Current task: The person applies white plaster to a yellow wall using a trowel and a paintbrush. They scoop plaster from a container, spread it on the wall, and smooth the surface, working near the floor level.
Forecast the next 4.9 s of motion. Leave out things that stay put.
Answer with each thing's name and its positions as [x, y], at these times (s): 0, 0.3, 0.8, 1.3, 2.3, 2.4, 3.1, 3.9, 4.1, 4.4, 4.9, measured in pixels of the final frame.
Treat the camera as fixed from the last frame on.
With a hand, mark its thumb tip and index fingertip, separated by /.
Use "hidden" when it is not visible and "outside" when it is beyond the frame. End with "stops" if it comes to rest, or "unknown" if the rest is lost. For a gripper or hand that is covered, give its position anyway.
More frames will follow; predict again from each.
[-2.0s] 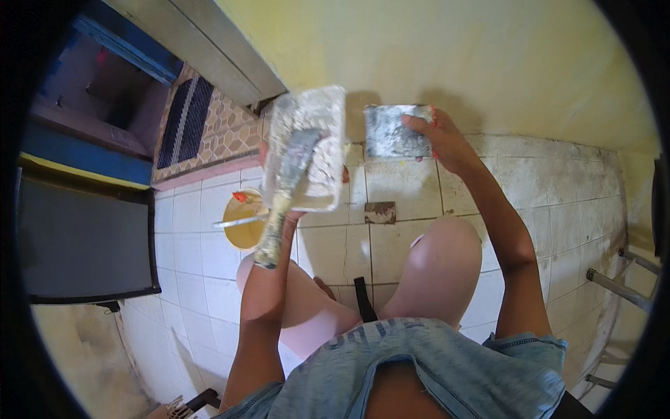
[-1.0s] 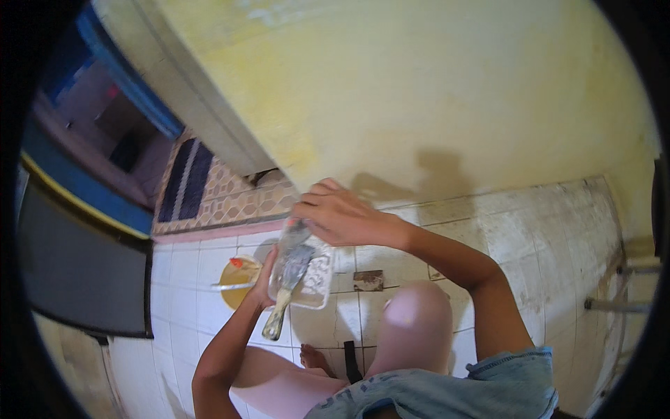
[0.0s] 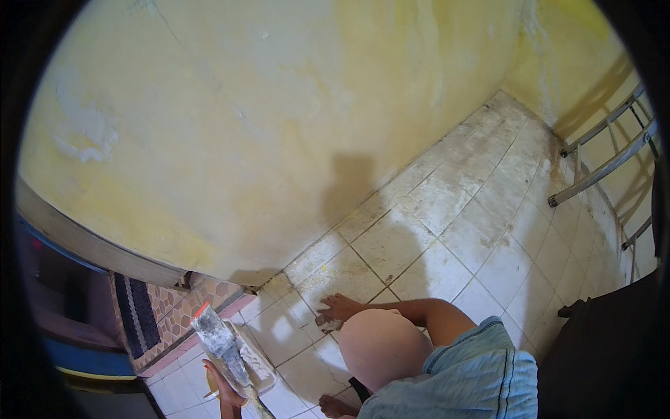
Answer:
translucent plastic plaster tray: [243, 362] [247, 357] [267, 322] [280, 308] [428, 223] [429, 223] [438, 230] [427, 238] [426, 241] [431, 236] [421, 238]
putty knife with yellowish handle: [245, 381] [247, 374] [264, 349] [271, 334] [422, 242] [424, 240] [436, 253] [419, 264] [420, 268] [417, 260] [406, 260]
flat metal scraper with orange edge: [213, 328] [221, 322] [248, 294] [270, 266] [429, 190] [430, 188] [433, 199] [456, 224] [466, 234] [446, 239] [459, 216]
small piece of sandpaper: [329, 321] [323, 323] [411, 278] [437, 239] [481, 230] stops
left hand: [201, 363]/[228, 346] [205, 350]/[232, 335] [227, 317]/[263, 314] [238, 291]/[263, 287] [407, 203]/[416, 210] [409, 202]/[419, 210] [417, 216]/[423, 223] [406, 222]/[414, 235] [408, 225]/[413, 238] [409, 222]/[426, 234] [408, 225]/[407, 236]
right hand: [332, 325]/[316, 309] [332, 325]/[320, 313] [421, 286]/[416, 270] [435, 250]/[439, 236] [478, 235]/[490, 219] [480, 229]/[489, 212] [454, 219]/[466, 207] [465, 225]/[461, 218] [465, 242]/[460, 235] [458, 249]/[453, 241] [466, 225]/[461, 217]

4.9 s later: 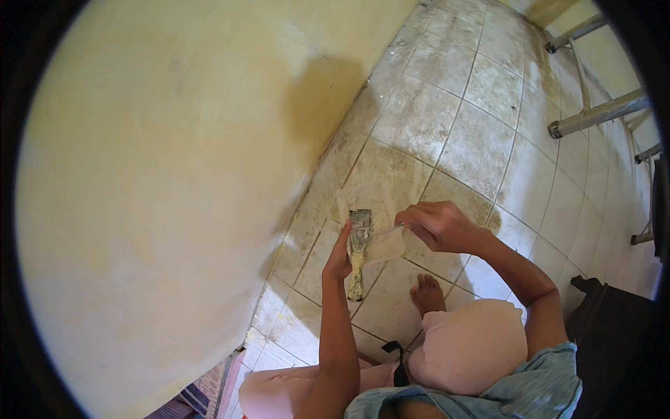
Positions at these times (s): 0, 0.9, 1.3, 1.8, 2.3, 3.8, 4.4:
translucent plastic plaster tray: [372, 222] [361, 211] [362, 211] [370, 214] [357, 202] [372, 212] [374, 216]
putty knife with yellowish handle: [357, 255] [356, 248] [360, 246] [368, 248] [380, 229] [406, 249] [408, 246]
flat metal scraper with orange edge: [387, 234] [422, 193] [443, 204] [440, 193] stops
left hand: [347, 218]/[358, 218] [333, 214]/[352, 210] [336, 216]/[356, 211] [344, 216]/[363, 212] [338, 210]/[352, 202] [346, 211]/[356, 212] [355, 213]/[349, 210]
right hand: [408, 231]/[397, 224] [436, 178]/[432, 167] [453, 195]/[450, 185] [444, 182]/[451, 160] [406, 248]/[390, 239] [427, 254]/[413, 244] [431, 249]/[420, 244]

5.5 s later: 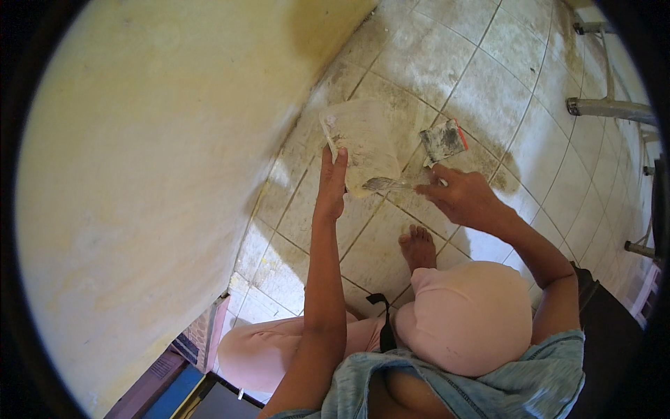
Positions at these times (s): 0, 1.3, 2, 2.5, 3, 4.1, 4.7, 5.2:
translucent plastic plaster tray: [362, 147] [361, 139] [370, 148] [365, 148] [351, 148] hidden hidden [351, 178]
putty knife with yellowish handle: [408, 186] [421, 167] [411, 186] [409, 189] [404, 169] [306, 20] [291, 23] [329, 26]
left hand: [343, 149]/[334, 144] [348, 149]/[329, 135] [352, 149]/[341, 144] [341, 149]/[333, 149] [326, 157]/[327, 157] [327, 230]/[323, 225] [332, 212]/[332, 205] [349, 208]/[346, 201]
right hand: [436, 200]/[422, 189] [450, 181]/[437, 166] [435, 190]/[424, 177] [428, 196]/[421, 183] [427, 173]/[413, 171] [292, 45]/[305, 23] [283, 57]/[297, 24] [325, 60]/[328, 31]

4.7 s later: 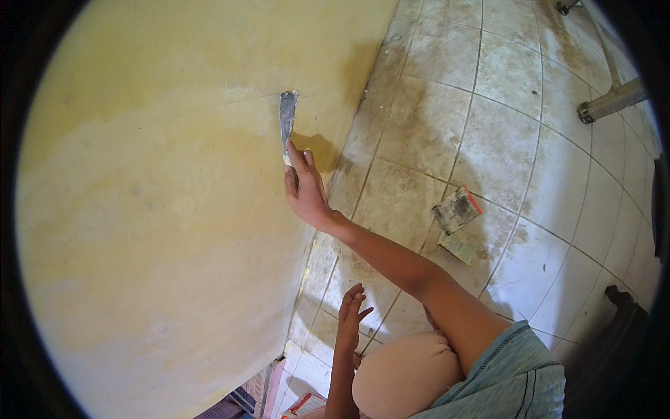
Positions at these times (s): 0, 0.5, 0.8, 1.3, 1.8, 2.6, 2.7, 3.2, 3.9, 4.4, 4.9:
putty knife with yellowish handle: [287, 138] [318, 135] [300, 132] [310, 126] [293, 167] [310, 144] [321, 123] [306, 141] [332, 121] [316, 166] [323, 146]
left hand: [358, 295]/[362, 286] [372, 291]/[374, 281] [373, 297]/[374, 288] [377, 297]/[378, 289] [387, 294]/[388, 285] [387, 297]/[388, 287] [387, 297]/[388, 288] [386, 296]/[387, 287] [384, 299]/[386, 290] [386, 297]/[387, 289] [380, 301]/[382, 293]
right hand: [289, 170]/[291, 138] [323, 169]/[318, 140] [303, 164]/[303, 131] [311, 159]/[316, 128] [303, 197]/[299, 162] [319, 179]/[319, 149] [323, 157]/[325, 130] [315, 173]/[315, 146] [331, 152]/[333, 126] [322, 187]/[320, 159] [333, 173]/[327, 147]

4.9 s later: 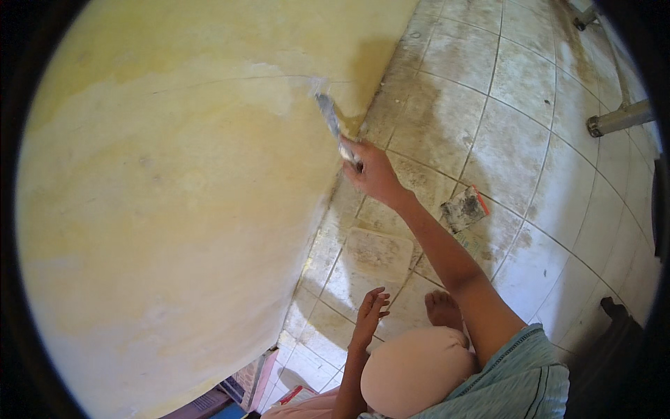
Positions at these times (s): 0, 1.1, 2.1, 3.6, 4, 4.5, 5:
putty knife with yellowish handle: [337, 134] [345, 118] [356, 133] [360, 107] [354, 138] [347, 144] [361, 126]
right hand: [345, 162]/[341, 136] [347, 146]/[348, 123] [361, 161]/[359, 136] [366, 137]/[362, 115] [364, 165]/[355, 141] [361, 168]/[353, 144] [371, 152]/[366, 131]

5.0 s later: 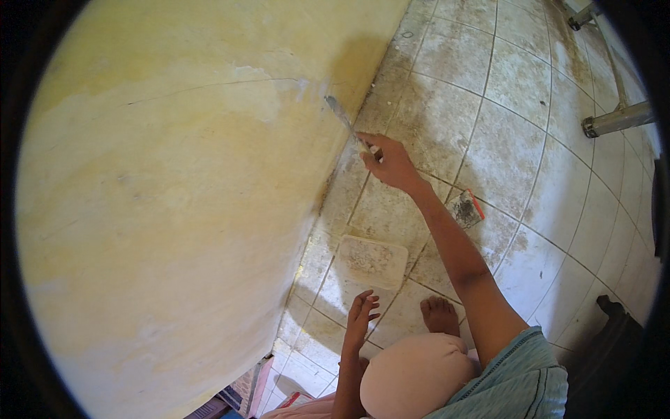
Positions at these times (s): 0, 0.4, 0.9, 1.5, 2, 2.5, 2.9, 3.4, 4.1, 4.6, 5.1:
putty knife with yellowish handle: [352, 130] [359, 114] [335, 146] [354, 144] [350, 120] [342, 135] [360, 109] [362, 119] [359, 114] [357, 143] [359, 141]
left hand: [370, 297]/[372, 292] [368, 297]/[371, 292] [368, 295]/[371, 290] [399, 343]/[394, 266] [411, 397]/[417, 345] [407, 388]/[414, 336] [415, 394]/[421, 339] [415, 395]/[422, 340] unknown
right hand: [363, 157]/[357, 135] [363, 142]/[362, 119] [337, 169]/[337, 147] [360, 166]/[357, 145] [348, 144]/[352, 114] [342, 155]/[339, 128] [364, 136]/[361, 107] [367, 144]/[362, 115] [359, 140]/[358, 112] [363, 164]/[357, 140] [362, 159]/[357, 134]

